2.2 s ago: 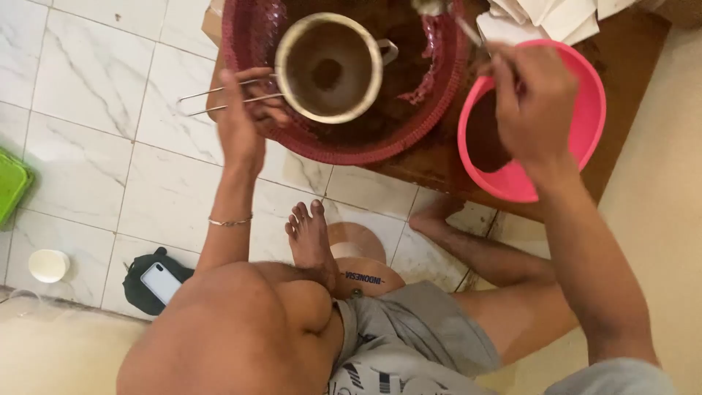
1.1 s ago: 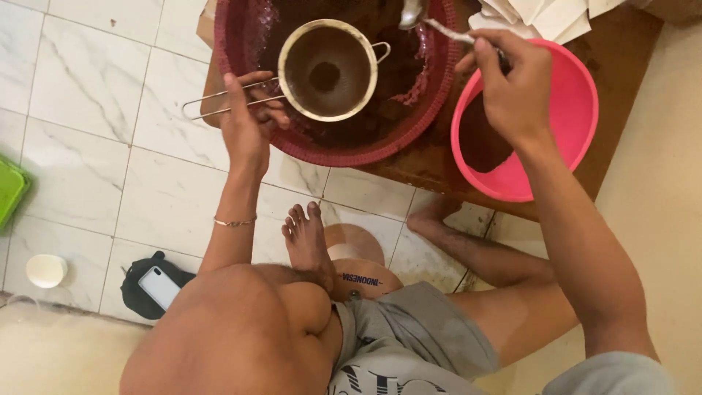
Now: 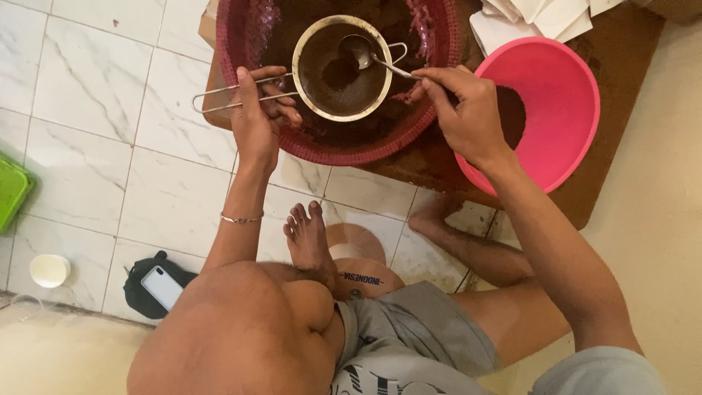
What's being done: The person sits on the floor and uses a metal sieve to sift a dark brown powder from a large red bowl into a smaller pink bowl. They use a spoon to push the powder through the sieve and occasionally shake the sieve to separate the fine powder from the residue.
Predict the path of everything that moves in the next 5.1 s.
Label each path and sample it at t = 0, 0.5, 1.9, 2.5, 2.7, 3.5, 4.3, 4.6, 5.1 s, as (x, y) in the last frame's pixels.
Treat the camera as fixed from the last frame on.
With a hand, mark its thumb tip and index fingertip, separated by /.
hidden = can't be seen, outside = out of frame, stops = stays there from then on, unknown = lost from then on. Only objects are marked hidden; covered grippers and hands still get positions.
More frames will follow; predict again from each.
metal sieve with wire handle: (341, 68) (316, 53) (413, 4) (431, 91) (430, 93) (477, 73) (508, 101) (512, 108) (524, 122)
metal spoon: (386, 65) (447, 66) (487, 184) stops
left hand: (236, 73)/(281, 69) (204, 64)/(245, 56) outside (321, 48)/(361, 54) (319, 52)/(359, 56) (377, 57)/(360, 41) (360, 17)/(407, 40) (370, 21)/(413, 44) (389, 25)/(429, 59)
right hand: (424, 82)/(411, 72) (479, 93)/(459, 106) (491, 141)/(481, 114) (503, 90)/(480, 62) (510, 97)/(491, 58) (545, 75)/(529, 52) (586, 110)/(579, 64) (568, 135)/(584, 76) (573, 147)/(571, 99)

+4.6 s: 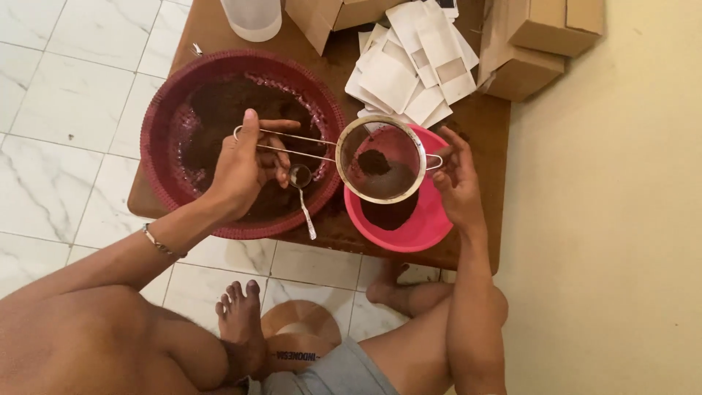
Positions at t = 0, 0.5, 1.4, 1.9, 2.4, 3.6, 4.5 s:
metal sieve with wire handle: (381, 159) (394, 168) (405, 158) (407, 161) (411, 170) (407, 155) (409, 166)
left hand: (246, 110)/(292, 123) (263, 111)/(309, 132) (277, 101)/(319, 120) (283, 101)/(321, 122) (292, 100)/(324, 123) (279, 100)/(320, 118) (279, 103)/(322, 126)
right hand: (435, 174)/(444, 131) (439, 183)/(436, 148) (466, 190)/(461, 138) (467, 196)/(461, 140) (464, 203)/(458, 141) (468, 196)/(458, 137) (468, 187)/(457, 137)

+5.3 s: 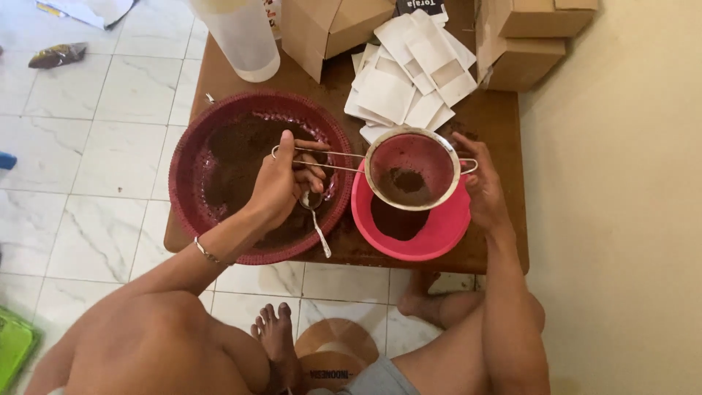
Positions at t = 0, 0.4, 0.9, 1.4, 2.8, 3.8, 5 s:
metal sieve with wire handle: (411, 168) (411, 171) (415, 171) (420, 163) (419, 175) (414, 179) (417, 183)
left hand: (281, 133)/(322, 145) (283, 130)/(324, 144) (287, 122)/(326, 138) (292, 114)/(329, 131) (294, 123)/(333, 138) (287, 129)/(325, 144) (291, 127)/(331, 145)
right hand: (471, 179)/(453, 134) (473, 179)/(453, 137) (472, 190)/(455, 134) (482, 193)/(465, 137) (494, 200)/(470, 138) (482, 194)/(469, 140) (475, 207)/(455, 145)

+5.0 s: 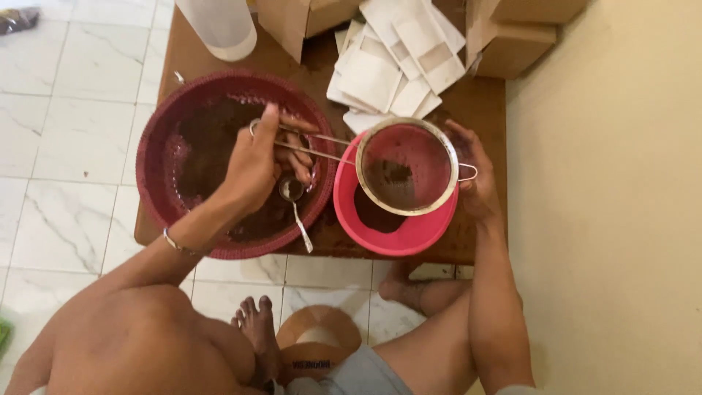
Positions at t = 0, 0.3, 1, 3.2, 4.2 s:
metal sieve with wire handle: (407, 166) (407, 157) (409, 149) hidden (228, 157)
metal spoon: (297, 216) (297, 216) (297, 216) (297, 216) (155, 72)
left hand: (268, 106)/(313, 125) (264, 103)/(310, 120) (267, 103)/(314, 121) (144, 140)/(172, 142) (118, 200)/(155, 187)
right hand: (467, 191)/(447, 123) (473, 181)/(452, 118) (469, 169)/(450, 112) (324, 228)/(342, 213) (279, 76)/(276, 70)

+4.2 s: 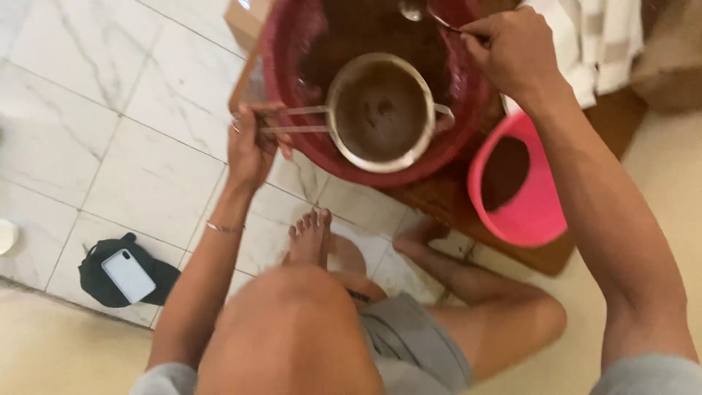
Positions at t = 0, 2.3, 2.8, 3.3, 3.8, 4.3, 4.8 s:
metal sieve with wire handle: (381, 112) (391, 130) (388, 128) (369, 81) (351, 43) (374, 40) (375, 37)
metal spoon: (437, 19) hidden outside (444, 1) (489, 9) (433, 38) (440, 40)
left hand: (241, 106)/(281, 105) (267, 118)/(305, 120) (268, 127)/(305, 127) (246, 121)/(282, 108) (228, 97)/(267, 78) (247, 82)/(286, 63) (251, 77)/(289, 58)

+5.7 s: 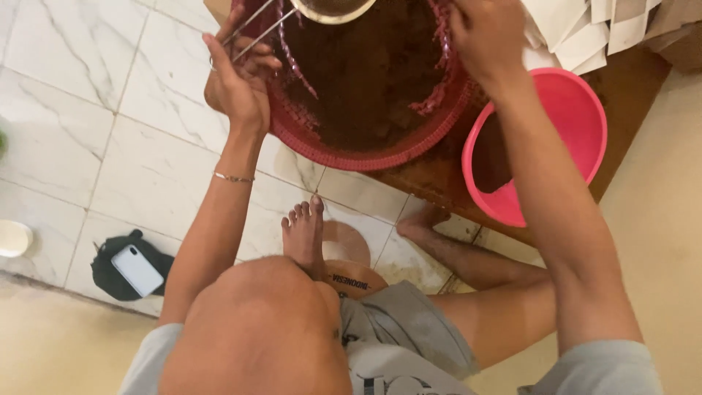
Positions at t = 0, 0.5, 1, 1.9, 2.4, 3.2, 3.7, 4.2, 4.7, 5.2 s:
metal sieve with wire handle: (329, 4) (328, 7) outside outside outside outside outside stops
metal spoon: (408, 51) (412, 66) hidden hidden (382, 5) (449, 58) outside (455, 78) (450, 7) (456, 31)
left hand: (205, 43)/(237, 14) (198, 45)/(232, 14) (194, 51)/(227, 18) (197, 53)/(231, 21) (196, 55)/(228, 22) (200, 55)/(235, 26) (198, 55)/(233, 29) (193, 55)/(231, 25) (204, 52)/(239, 24) (204, 50)/(238, 22)
right hand: (452, 9)/(443, 3) (438, 88)/(426, 70) outside outside (419, 23)/(403, 15) (470, 59)/(472, 56) outside (470, 89)/(484, 93) (472, 32)/(477, 32) (471, 52)/(481, 58)

